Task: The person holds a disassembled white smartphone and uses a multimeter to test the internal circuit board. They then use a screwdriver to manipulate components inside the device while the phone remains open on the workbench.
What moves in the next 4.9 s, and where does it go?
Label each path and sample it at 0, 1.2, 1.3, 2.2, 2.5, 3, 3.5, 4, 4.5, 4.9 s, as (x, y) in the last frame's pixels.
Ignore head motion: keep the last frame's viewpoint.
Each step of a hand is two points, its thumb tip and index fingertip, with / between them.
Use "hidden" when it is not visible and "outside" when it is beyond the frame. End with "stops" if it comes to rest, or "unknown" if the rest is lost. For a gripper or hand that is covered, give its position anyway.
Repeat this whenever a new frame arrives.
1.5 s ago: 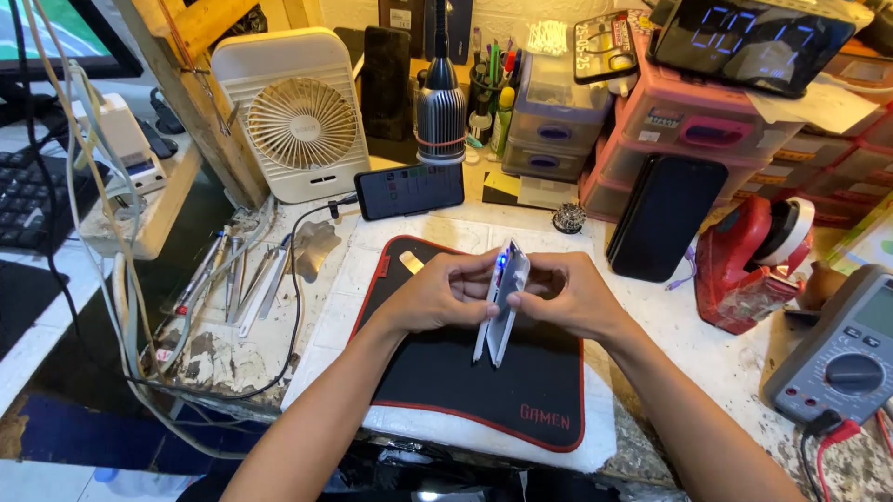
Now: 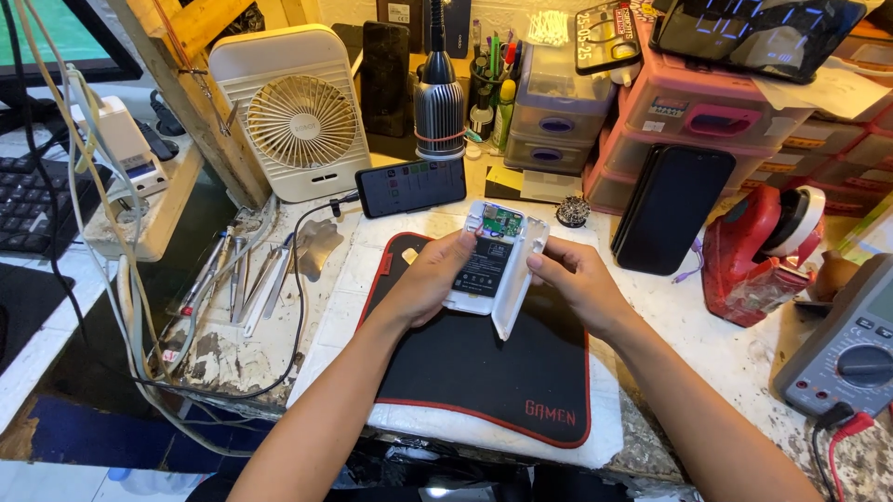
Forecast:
opened white phone body with battery and circuit board: (487, 258) (487, 262) (488, 263) (493, 274) (495, 275) (495, 265) (501, 264) (488, 255) stops
white back cover: (519, 279) (529, 279) (529, 279) (533, 276) (533, 274) (534, 256) (533, 256) (531, 260) stops
left hand: (477, 235)/(503, 236) (466, 293)/(496, 243) (467, 293)/(497, 244) (463, 294)/(503, 251) (468, 299)/(505, 249) (486, 292)/(491, 218) (497, 290)/(496, 219) (465, 276)/(484, 227) (476, 263)/(481, 213) (475, 266)/(484, 213)
right hand: (520, 252)/(505, 253) (540, 250)/(516, 245) (542, 250)/(519, 245) (540, 250)/(519, 235) (542, 247)/(521, 233) (561, 224)/(526, 241) (564, 226)/(532, 234) (552, 232)/(524, 234) (543, 242)/(531, 233) (544, 241)/(530, 233)

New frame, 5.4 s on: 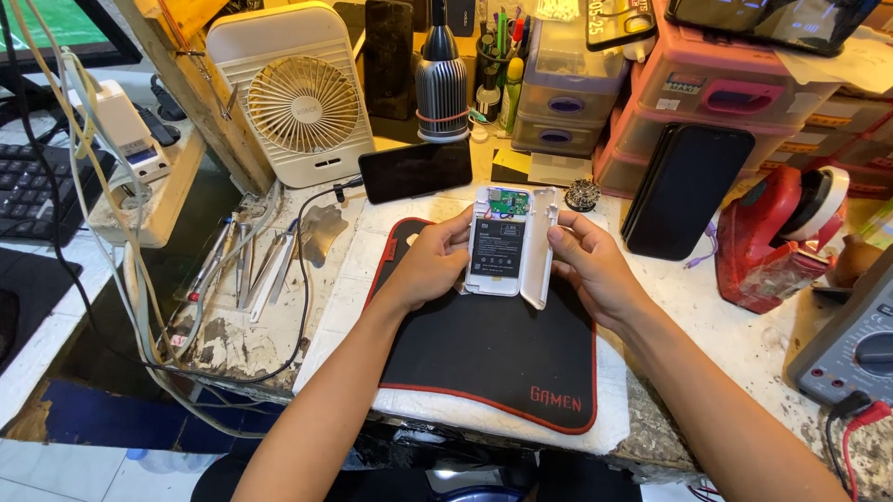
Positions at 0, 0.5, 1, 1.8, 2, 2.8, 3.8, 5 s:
opened white phone body with battery and circuit board: (498, 241) (497, 243) (499, 240) (494, 235) (488, 229) (491, 297) (489, 313) (486, 313)
white back cover: (539, 250) (538, 251) (541, 245) (544, 245) (542, 245) (551, 300) (544, 288) (544, 288)
left hand: (476, 260)/(486, 202) (473, 258)/(483, 204) (465, 259)/(485, 198) (476, 264)/(477, 188) (471, 260)/(468, 186) (467, 295)/(508, 260) (469, 298)/(508, 278) (468, 299)/(506, 276)
right hand: (548, 224)/(535, 214) (547, 227)/(536, 214) (551, 225)/(542, 207) (564, 227)/(550, 210) (572, 215)/(549, 210) (592, 302)/(587, 279) (877, 353)/(891, 359) outside/(871, 368)

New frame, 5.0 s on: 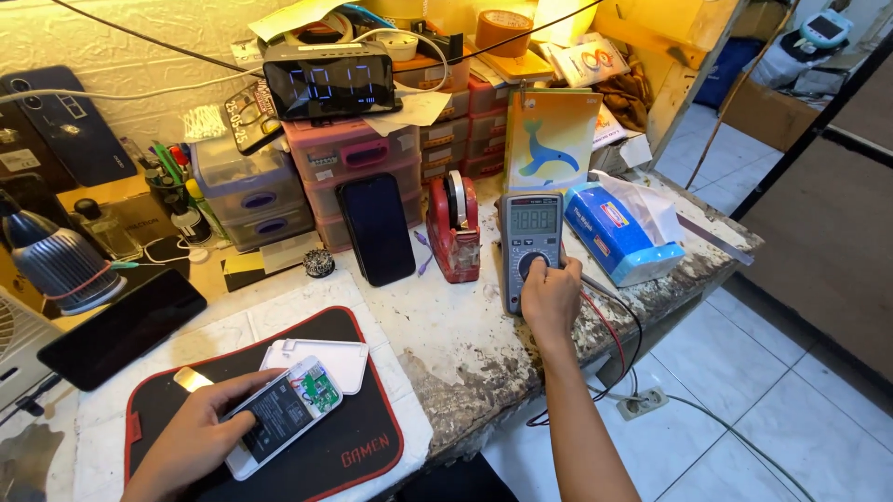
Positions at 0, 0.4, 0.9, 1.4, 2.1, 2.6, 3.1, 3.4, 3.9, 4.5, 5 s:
multimeter probe with red lead: (593, 286) (603, 283) (613, 280) (621, 278) (219, 403) (187, 415) (226, 425) (231, 425) (235, 426) (245, 428) (238, 434)
multimeter probe with black lead: (599, 286) (611, 287) (623, 289) (634, 290) (335, 352) (352, 359) (384, 370) (379, 379) (372, 386) stops
left hand: (251, 417)/(281, 370) (267, 402)/(287, 366) (268, 397)/(289, 377) (261, 388)/(274, 369) (221, 371)/(222, 367) (237, 373)/(256, 355) (277, 396)/(278, 389) (278, 398)/(279, 392) (285, 400)/(284, 399) (291, 403)/(286, 404) (297, 404)/(290, 418)
right hand: (543, 261)/(538, 279) (570, 258)/(571, 259) (576, 272)/(576, 266) (657, 327)/(631, 301) (319, 351)/(275, 318) (322, 358)/(314, 348) (334, 409)/(326, 395) (326, 407)/(319, 399) (322, 410)/(311, 409) (322, 411)/(315, 408) (337, 417)/(320, 409)

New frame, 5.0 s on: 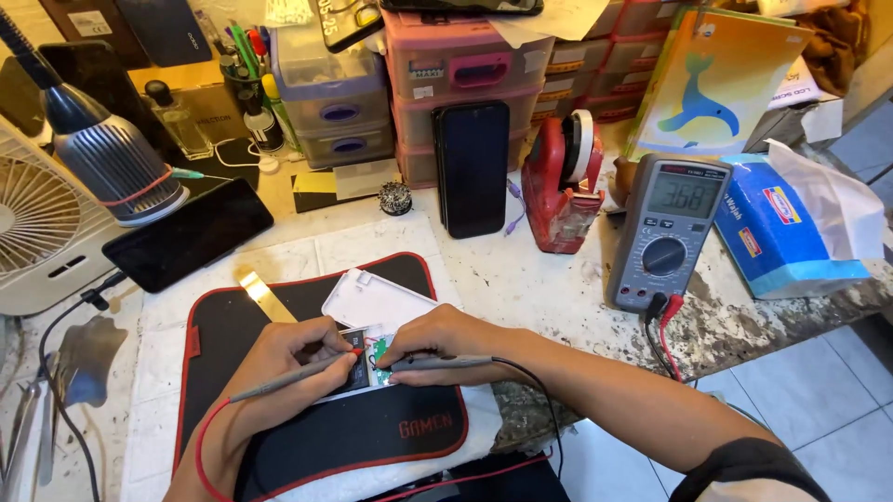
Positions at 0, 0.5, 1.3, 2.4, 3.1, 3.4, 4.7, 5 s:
multimeter probe with red lead: (289, 379) (287, 379) (292, 376) (291, 373) (264, 360) (386, 334) hidden hidden
multimeter probe with black lead: (438, 364) (437, 364) (438, 365) (447, 337) (439, 341) (454, 332) hidden hidden
left hand: (353, 359)/(344, 372) (353, 358)/(342, 373) (354, 355)/(348, 356) (345, 357)/(343, 359) (322, 323)/(323, 307) (360, 309)/(375, 284) (338, 330)/(340, 309) (349, 408)/(334, 329)
right hand: (395, 385)/(377, 371) (395, 384)/(382, 373) (385, 379)/(381, 373) (385, 362)/(379, 358) (409, 300)/(391, 282) (406, 319)/(383, 271) unknown

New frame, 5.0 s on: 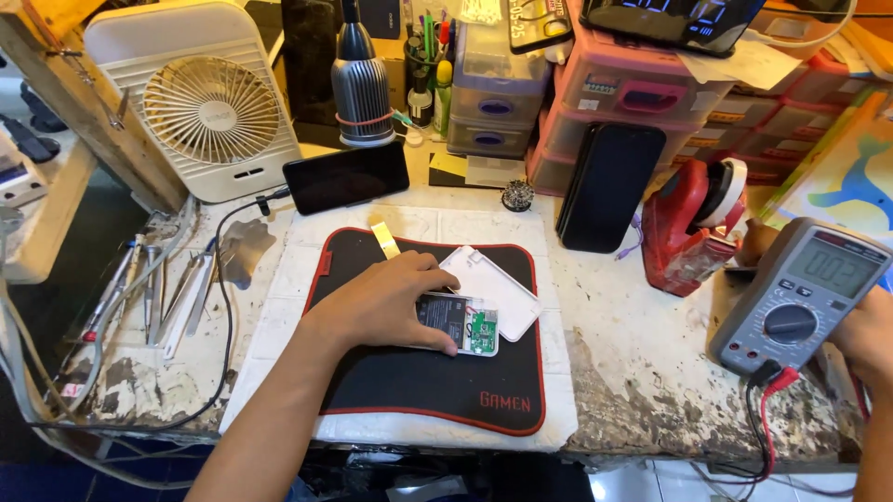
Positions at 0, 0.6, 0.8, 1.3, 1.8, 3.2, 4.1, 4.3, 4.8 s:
opened white phone body with battery and circuit board: (446, 322) (438, 308) (437, 282) (416, 249) (430, 278) (423, 287) (427, 285) (423, 284) (411, 287)
left hand: (456, 356)/(453, 287) (449, 347)/(443, 279) (455, 306)/(437, 259) (429, 237)/(424, 218) (440, 262)/(450, 263) (423, 252)/(440, 257) (409, 231)/(431, 266) (410, 231)/(426, 264) (407, 236)/(401, 275)
right hand: (842, 300)/(838, 295) (822, 332)/(818, 287) (641, 298)/(637, 244) (433, 257)/(427, 247) (448, 291)/(433, 259) (443, 296)/(434, 287) (449, 275)/(429, 275) stops

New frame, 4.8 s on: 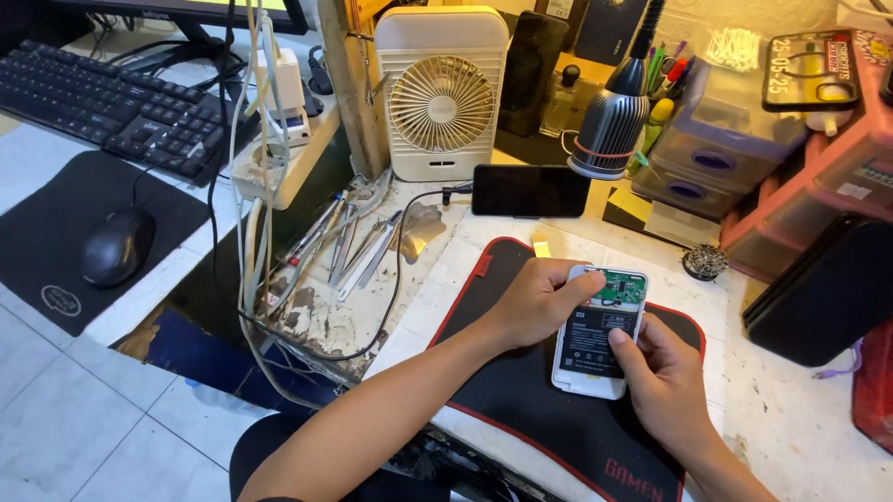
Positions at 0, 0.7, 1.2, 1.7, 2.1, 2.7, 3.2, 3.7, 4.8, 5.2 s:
opened white phone body with battery and circuit board: (599, 332) (587, 334) (600, 328) (571, 348) (567, 347) stops
left hand: (601, 277)/(578, 312) (598, 276)/(575, 302) (604, 274)/(608, 299) (549, 211)/(559, 184) (523, 213)/(550, 164) (514, 186)/(548, 173) (497, 187)/(545, 172) (527, 183)/(534, 185) (515, 194)/(527, 156) (523, 193)/(527, 162)
right hand: (617, 333)/(599, 316) (626, 330)/(616, 339) (607, 339)/(609, 329) (573, 368)/(583, 352) (572, 367)/(583, 357) (572, 365)/(581, 351) (572, 364)/(580, 351) (571, 364)/(577, 343) stops

